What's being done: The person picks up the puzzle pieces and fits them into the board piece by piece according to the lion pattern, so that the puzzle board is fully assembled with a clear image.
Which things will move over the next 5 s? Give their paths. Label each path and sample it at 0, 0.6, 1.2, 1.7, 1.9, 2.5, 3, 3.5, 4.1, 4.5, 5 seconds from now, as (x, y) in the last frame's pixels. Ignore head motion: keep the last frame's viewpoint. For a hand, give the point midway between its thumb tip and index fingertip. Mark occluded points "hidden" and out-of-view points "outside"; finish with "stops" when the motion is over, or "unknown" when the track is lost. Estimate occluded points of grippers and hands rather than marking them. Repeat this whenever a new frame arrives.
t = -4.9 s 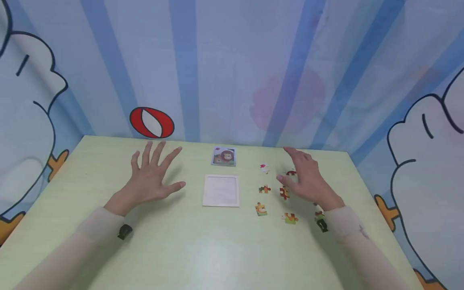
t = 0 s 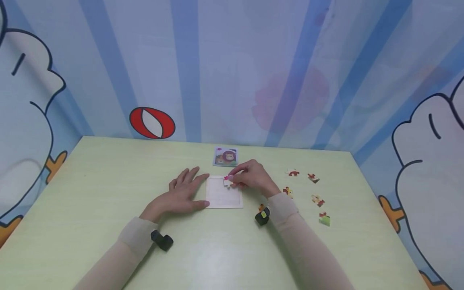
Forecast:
white puzzle piece with pink mark: (228, 182) (224, 183) (217, 183) (214, 183) stops
right hand: (229, 175) (226, 176) (220, 175) (217, 175) (217, 175) (217, 176) (217, 176) (220, 173) (248, 166) (260, 165) (276, 164)

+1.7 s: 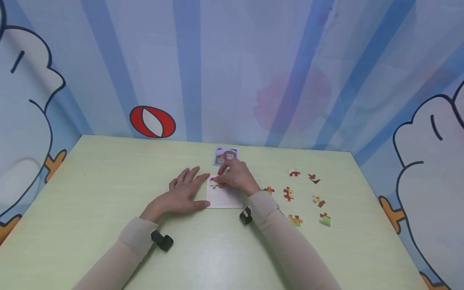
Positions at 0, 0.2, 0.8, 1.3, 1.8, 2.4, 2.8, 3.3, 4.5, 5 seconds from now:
white puzzle piece with red-brown mane arc: (294, 172) (294, 172) (294, 172) (294, 172) (294, 172) (294, 172) hidden hidden (290, 172) (283, 169)
right hand: (218, 175) (218, 175) (218, 176) (217, 176) (220, 173) (249, 166) (261, 165) (277, 164) (287, 169) (280, 165)

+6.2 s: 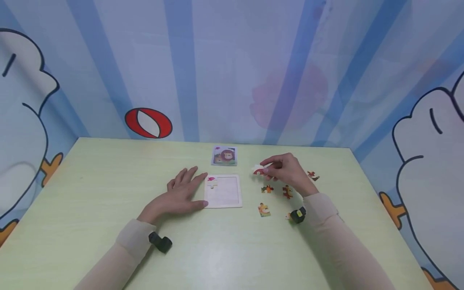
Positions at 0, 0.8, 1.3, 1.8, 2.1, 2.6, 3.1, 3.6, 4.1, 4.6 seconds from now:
white puzzle piece with red-brown mane arc: (258, 170) (240, 174) (232, 176) (226, 178) (223, 180) stops
right hand: (259, 166) (241, 170) (234, 171) (229, 173) (226, 175) (225, 176) (227, 177) (226, 176) (227, 170) (239, 163)

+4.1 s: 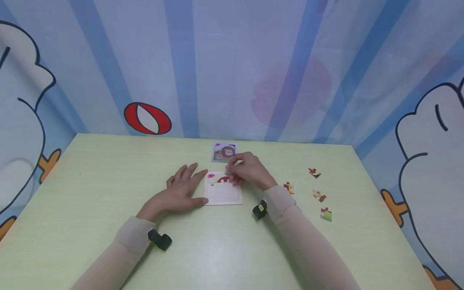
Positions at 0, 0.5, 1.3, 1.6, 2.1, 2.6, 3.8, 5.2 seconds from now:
puzzle piece with mane and dark corner: (315, 172) (315, 172) (315, 172) (315, 172) (315, 172) (315, 172) (313, 171) (288, 167)
right hand: (227, 168) (240, 160) (264, 155) (274, 156) (290, 158) (302, 158) (304, 169) (282, 159)

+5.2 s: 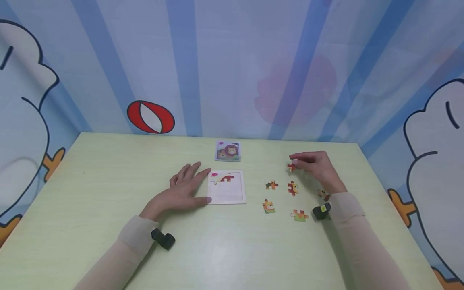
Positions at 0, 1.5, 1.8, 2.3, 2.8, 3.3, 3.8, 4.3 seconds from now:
puzzle piece with mane and dark corner: (292, 166) (263, 169) (257, 172) (247, 174) (242, 175) (236, 177) stops
right hand: (286, 158) (262, 163) (257, 165) (247, 167) (242, 167) (237, 169) stops

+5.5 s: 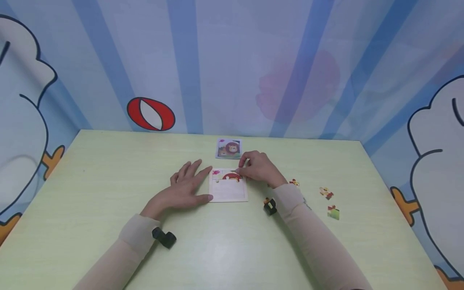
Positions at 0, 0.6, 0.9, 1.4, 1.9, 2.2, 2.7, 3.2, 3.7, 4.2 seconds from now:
green and orange-brown puzzle piece: (273, 183) (273, 183) (273, 183) (273, 183) (273, 183) (273, 183) (273, 181) (268, 180) (261, 179) (249, 177)
right hand: (237, 168) (247, 165) (254, 164) (265, 171) (269, 179) (269, 179) (270, 178) (266, 175) (259, 174) (248, 173)

